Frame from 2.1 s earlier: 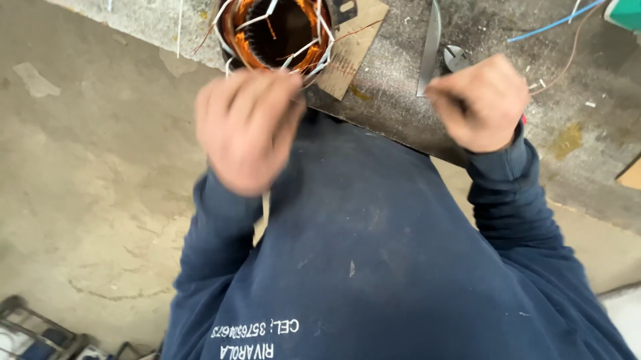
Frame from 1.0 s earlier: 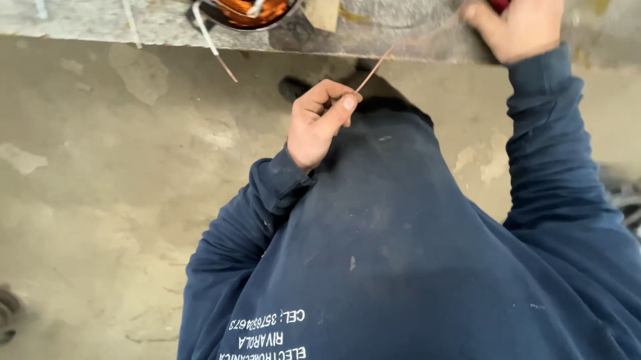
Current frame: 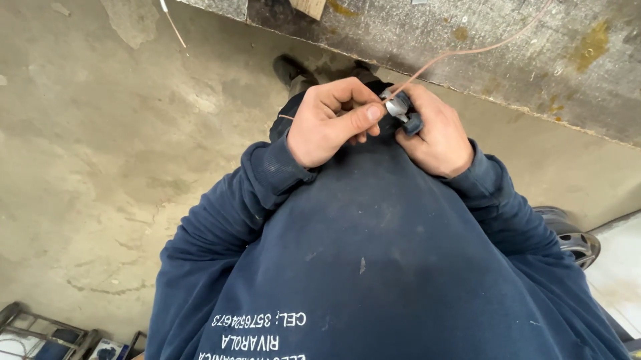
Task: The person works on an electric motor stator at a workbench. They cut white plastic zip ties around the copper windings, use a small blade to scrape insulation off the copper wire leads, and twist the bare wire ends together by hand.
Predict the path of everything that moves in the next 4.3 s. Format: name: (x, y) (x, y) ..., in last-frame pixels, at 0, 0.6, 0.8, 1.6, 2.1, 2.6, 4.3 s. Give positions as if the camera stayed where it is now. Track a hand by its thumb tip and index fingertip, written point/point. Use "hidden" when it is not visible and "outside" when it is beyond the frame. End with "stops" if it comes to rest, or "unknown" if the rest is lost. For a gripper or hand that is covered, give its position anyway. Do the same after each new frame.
red and black cutting pliers: (403, 110) (403, 114) (402, 115) (525, 126) outside outside hidden
long brown insulated wire: (465, 52) (464, 56) (469, 55) (494, 40) stops
short brown wire piece: hidden hidden hidden (309, 107) (362, 131) (390, 153) (384, 122)
left hand: (376, 108)/(380, 110) (383, 115)/(379, 119) (381, 114)/(377, 120) (303, 108)/(310, 101) (358, 133)/(364, 115) (370, 152)/(371, 145) (376, 127)/(385, 128)
right hand: (402, 130)/(394, 92) (401, 133)/(390, 93) (397, 133)/(389, 96) (511, 145)/(513, 124) (521, 98)/(555, 56) (416, 162)/(416, 151) (560, 40)/(586, 31)

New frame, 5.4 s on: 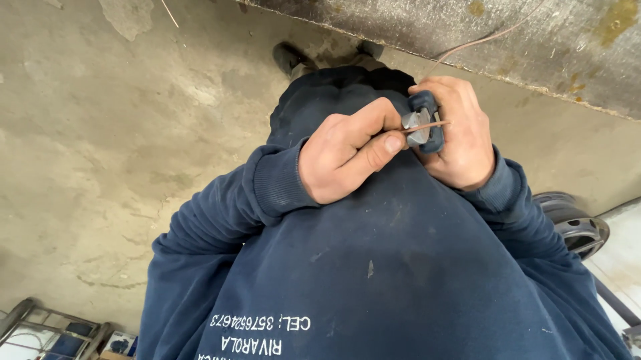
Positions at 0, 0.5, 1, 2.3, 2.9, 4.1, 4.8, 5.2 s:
red and black cutting pliers: (425, 124) (420, 118) (415, 118) (408, 112) (409, 119) (574, 104) (603, 100) (603, 100)
short brown wire piece: (403, 131) (405, 126) (402, 127) (396, 132) (394, 136) (345, 131) (393, 156) (363, 155)
left hand: (399, 142)/(396, 140) (402, 137)/(398, 136) (401, 135)/(390, 139) (387, 128)/(383, 156) (389, 136)/(391, 161) (336, 144)/(343, 155) (382, 164)/(389, 168) (358, 171)/(367, 175)
right hand: (408, 130)/(418, 88) (405, 128)/(415, 90) (404, 131)/(407, 89) (389, 116)/(405, 69) (388, 124)/(407, 92) (571, 112)/(612, 94) (397, 177)/(391, 135) (577, 85)/(549, 93)

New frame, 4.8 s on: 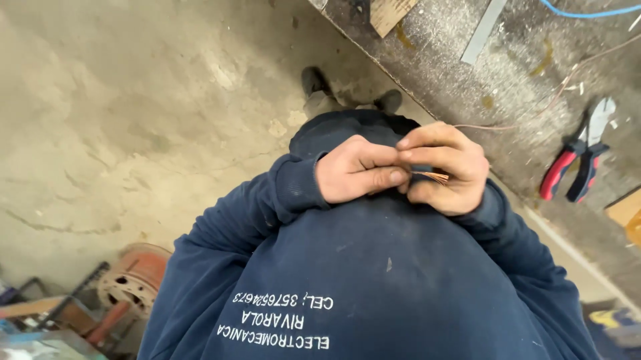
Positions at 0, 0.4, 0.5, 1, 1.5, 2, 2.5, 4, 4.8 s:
short brown wire piece: (409, 171) (378, 167) (350, 144) (393, 141) (436, 162) (421, 91) (414, 91) (397, 113) (404, 107)
white-sleeved copper stator lead: hidden hidden hidden (324, 64) (324, 64) (401, 79) (397, 82) (415, 104) (411, 106)
left hand: (397, 176)/(401, 183) (372, 180)/(375, 188) (353, 158)/(362, 170) (384, 157)/(404, 151) (399, 165)/(432, 152) (405, 74)/(420, 51) (409, 75)/(419, 61) (402, 90)/(394, 85) (407, 93)/(410, 87)
right hand: (409, 190)/(411, 151) (570, 144)/(545, 148) (624, 123)/(592, 130) (374, 151)/(383, 140) (420, 163)/(433, 155) (411, 106)/(425, 97) (404, 103)/(415, 96) (421, 101)/(429, 93) (424, 106)/(430, 92)

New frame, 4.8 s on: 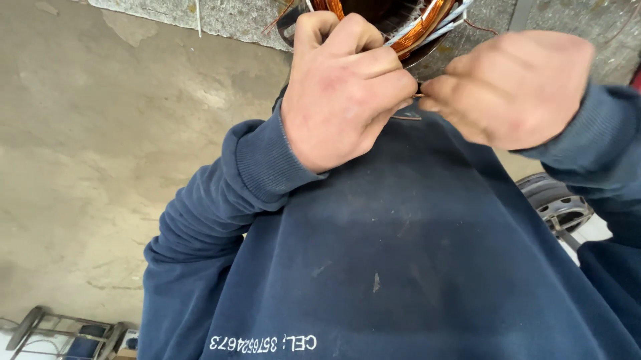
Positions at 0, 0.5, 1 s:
short brown wire piece: (403, 116) (412, 114) (419, 113)
white-sleeved copper stator lead: (415, 96) (419, 104) (420, 108)
left hand: (400, 102)/(401, 98) (403, 109)/(401, 109) (407, 110)/(405, 111)
right hand: (429, 101)/(432, 83) (427, 112)/(437, 73) (435, 129)/(445, 85)

